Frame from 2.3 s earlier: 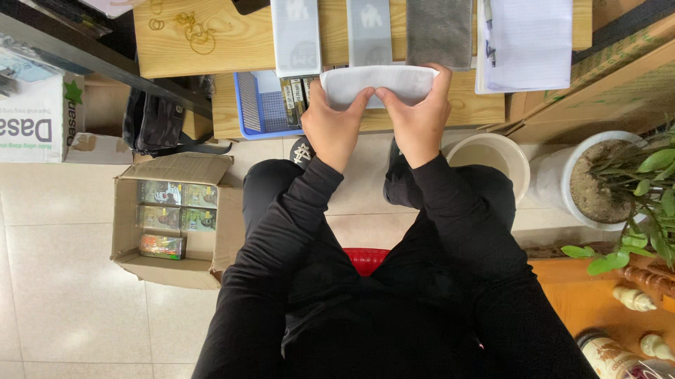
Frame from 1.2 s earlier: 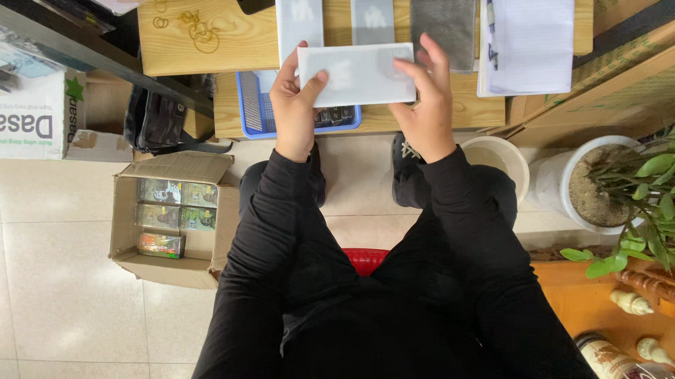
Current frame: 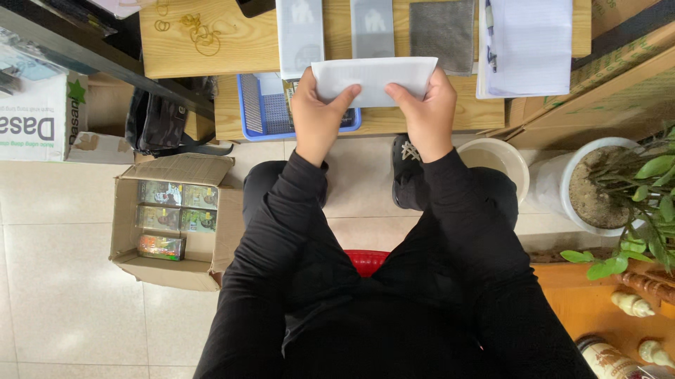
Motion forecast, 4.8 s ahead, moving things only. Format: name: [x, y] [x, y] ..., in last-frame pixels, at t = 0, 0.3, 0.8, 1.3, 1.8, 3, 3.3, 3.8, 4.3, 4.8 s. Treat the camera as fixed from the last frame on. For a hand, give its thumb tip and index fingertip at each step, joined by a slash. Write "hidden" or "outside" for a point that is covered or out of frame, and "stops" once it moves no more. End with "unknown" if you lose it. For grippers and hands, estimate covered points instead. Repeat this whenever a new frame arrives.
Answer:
white sleeved screen protector packet: [373, 82] [372, 75] [368, 75] [359, 47] [373, 58] [298, 25] [299, 26] [298, 20] [300, 29] [300, 29]
white paper sleeve: [372, 27] [372, 27] [372, 27] [372, 27] [372, 27] [372, 27] [372, 27] [372, 27] [373, 34] [383, 57]
left hand: [357, 91]/[337, 79] [338, 81]/[339, 70] [334, 79]/[334, 73] [317, 70]/[332, 60] [359, 100]/[354, 81] [301, 51]/[287, 40] [319, 60]/[291, 46] [332, 62]/[315, 41] [369, 73]/[368, 90] [369, 98]/[371, 101]
right hand: [390, 90]/[405, 78] [402, 86]/[405, 70] [401, 86]/[403, 83] [362, 118]/[364, 108] [404, 85]/[413, 63] [379, 104]/[375, 98] [377, 107]/[373, 102] [392, 97]/[388, 92] [412, 82]/[409, 80] [412, 85]/[411, 80]

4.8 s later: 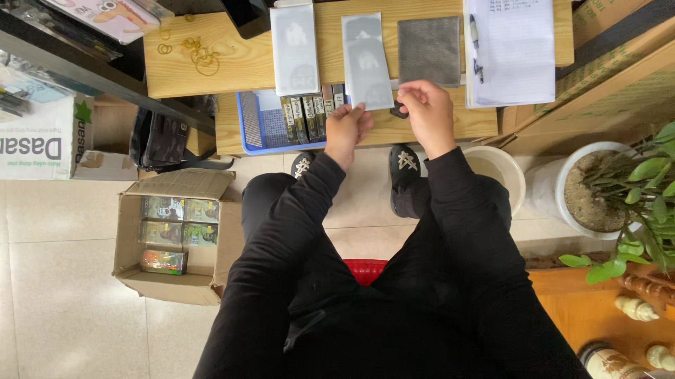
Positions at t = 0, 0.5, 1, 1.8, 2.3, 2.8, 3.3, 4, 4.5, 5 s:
white paper sleeve: [369, 74] [358, 77] [324, 109] [340, 128] [338, 129] [332, 131] [391, 181] [404, 186] [383, 201] [350, 182]
black glass screen protector with gorilla print: hidden hidden hidden hidden [341, 72] [330, 66] [412, 123] [470, 98] [403, 138] [379, 157]
left hand: [361, 111]/[364, 114] [336, 101]/[347, 95] [300, 89]/[350, 87] [313, 106]/[373, 110] [320, 122]/[378, 128] [308, 116]/[370, 114] [373, 154]/[428, 181] [396, 180]/[435, 179] [371, 151]/[423, 160] [355, 135]/[404, 148]
right hand: [401, 98]/[399, 93] [372, 110]/[370, 113] [350, 160]/[350, 175] [345, 163]/[356, 181] [350, 172]/[351, 171] [351, 167]/[353, 172] [439, 125]/[405, 109] [523, 80]/[498, 50] [444, 100]/[413, 82] [418, 113]/[398, 111]

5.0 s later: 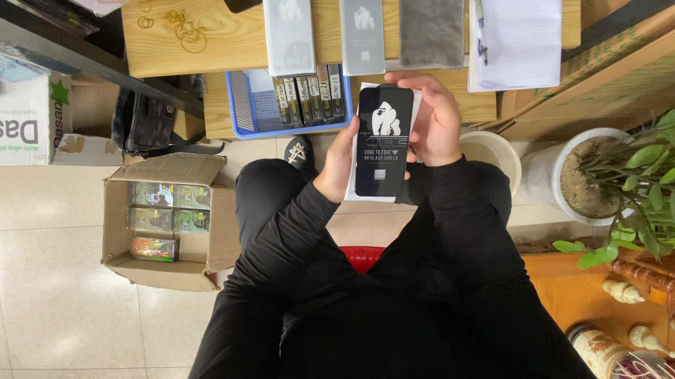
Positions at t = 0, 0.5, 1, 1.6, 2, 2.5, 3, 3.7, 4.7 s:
white paper sleeve: [354, 168] [344, 182] [329, 171] [312, 160] [336, 162] [314, 130] [296, 127] [332, 163] [327, 178]
black glass screen protector with gorilla print: [382, 141] [368, 127] [356, 120] [335, 109] [366, 130] [339, 110] [315, 98] [359, 123] [356, 124]
left hand: [357, 117]/[408, 132] [341, 110]/[394, 121] [330, 103]/[369, 101] [306, 91]/[349, 88] [346, 113]/[390, 119] [312, 96]/[355, 91] [279, 84]/[335, 76] [335, 104]/[361, 95] [335, 103]/[368, 96]
right hand: [425, 94]/[404, 92] [399, 119]/[398, 74] [368, 154]/[351, 111] [356, 166]/[344, 118] [385, 125]/[385, 77] [340, 181]/[318, 140] [329, 205]/[300, 170] [389, 137]/[362, 95] [357, 179]/[329, 133]

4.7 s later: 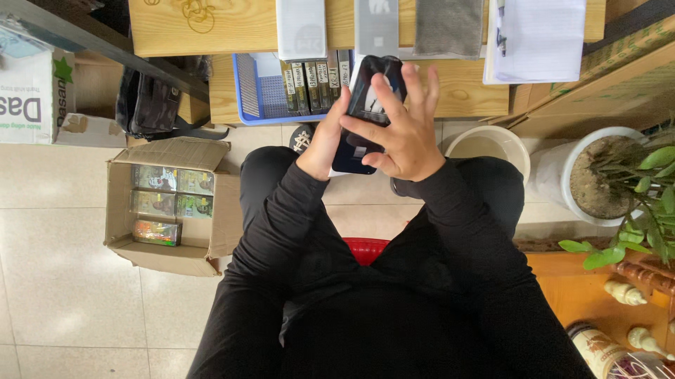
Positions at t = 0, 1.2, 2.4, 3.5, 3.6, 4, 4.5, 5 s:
white paper sleeve: [336, 168] [376, 89] [349, 125] [312, 139] [313, 141] [330, 142] [338, 146] [332, 146]
black glass screen protector with gorilla print: [369, 114] [389, 127] [379, 112] [316, 72] [316, 72] [323, 78] [333, 83] [327, 82]
left hand: [349, 90]/[382, 84] [374, 106]/[410, 130] [356, 95]/[381, 94] [282, 67]/[338, 49] [281, 66]/[344, 49] [284, 65]/[345, 54] [294, 71]/[358, 65] [296, 71]/[342, 62]
right hand: [368, 171]/[340, 122] [414, 126]/[395, 67] [420, 125]/[416, 55] [385, 184]/[352, 140] [384, 184]/[352, 141] [377, 184]/[349, 136] [369, 189]/[341, 143] [379, 187]/[354, 139]

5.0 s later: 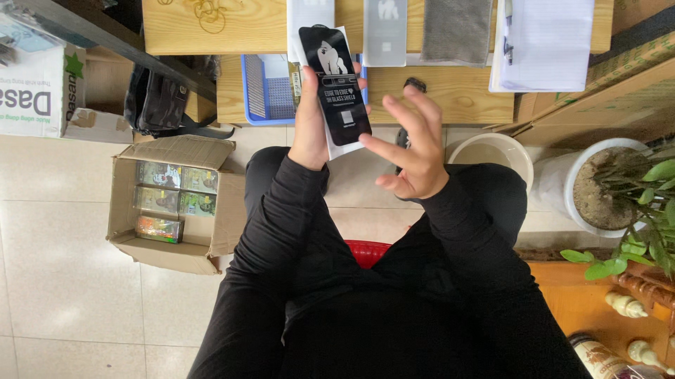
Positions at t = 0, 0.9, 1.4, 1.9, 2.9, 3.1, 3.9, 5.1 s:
white paper sleeve: [339, 148] [373, 109] [392, 115] [385, 102] [374, 100] [377, 98] [375, 104] [368, 112]
black glass screen protector with gorilla print: [335, 85] [389, 106] [407, 119] [424, 114] [421, 120] [421, 120] [425, 124] [433, 114]
left hand: [306, 74]/[351, 66] [397, 139]/[376, 64] [417, 165]/[398, 77] [395, 127]/[376, 63] [384, 116]/[386, 74] [386, 115]/[385, 73] [391, 124]/[391, 86] [376, 105]/[396, 101]
right hand: [385, 190]/[361, 142] [411, 160]/[378, 126] [455, 116]/[434, 68] [457, 97]/[439, 54] [470, 94]/[416, 71] [470, 89]/[417, 66] [476, 99]/[421, 72] [479, 84]/[451, 47]

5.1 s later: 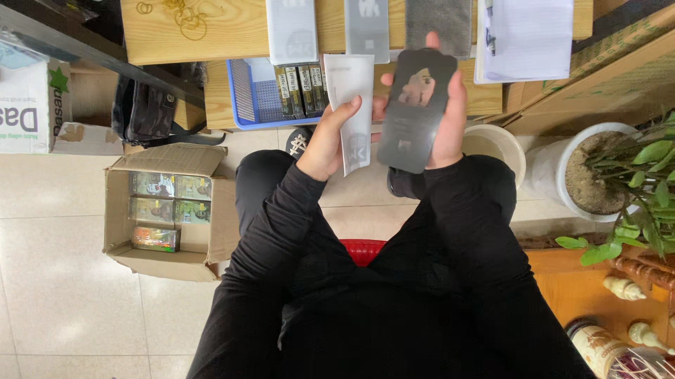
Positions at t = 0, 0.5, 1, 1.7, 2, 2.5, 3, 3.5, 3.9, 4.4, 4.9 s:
white paper sleeve: [352, 111] [367, 159] [346, 147] [303, 120] [305, 121] [312, 121] [313, 119] [318, 128] [319, 127] [318, 125] [307, 119]
black glass screen protector with gorilla print: [417, 109] [408, 114] [375, 131] [328, 102] [330, 103] [338, 107] [338, 104] [340, 107] [341, 108] [341, 106] [331, 101]
gray cleaning cloth: [439, 22] [439, 22] [439, 22] [437, 19] [435, 13] [423, 21] [423, 21] [417, 15] [418, 10] [423, 25] [435, 22]
left hand: [359, 104]/[379, 98] [376, 118]/[414, 129] [349, 103]/[403, 109] [295, 81]/[347, 77] [297, 83]/[350, 78] [308, 85]/[360, 81] [309, 83]/[361, 83] [311, 85]/[364, 89] [313, 86]/[366, 88] [311, 85]/[364, 85] [300, 82]/[353, 75]
right hand: [459, 78]/[431, 42] [453, 78]/[421, 56] [424, 75]/[392, 73] [425, 60]/[415, 31] [441, 40]/[432, 26] [431, 13]/[428, 0] [444, 43]/[434, 3] [455, 9]/outside outside [424, 12]/[433, 5] [448, 23]/outside

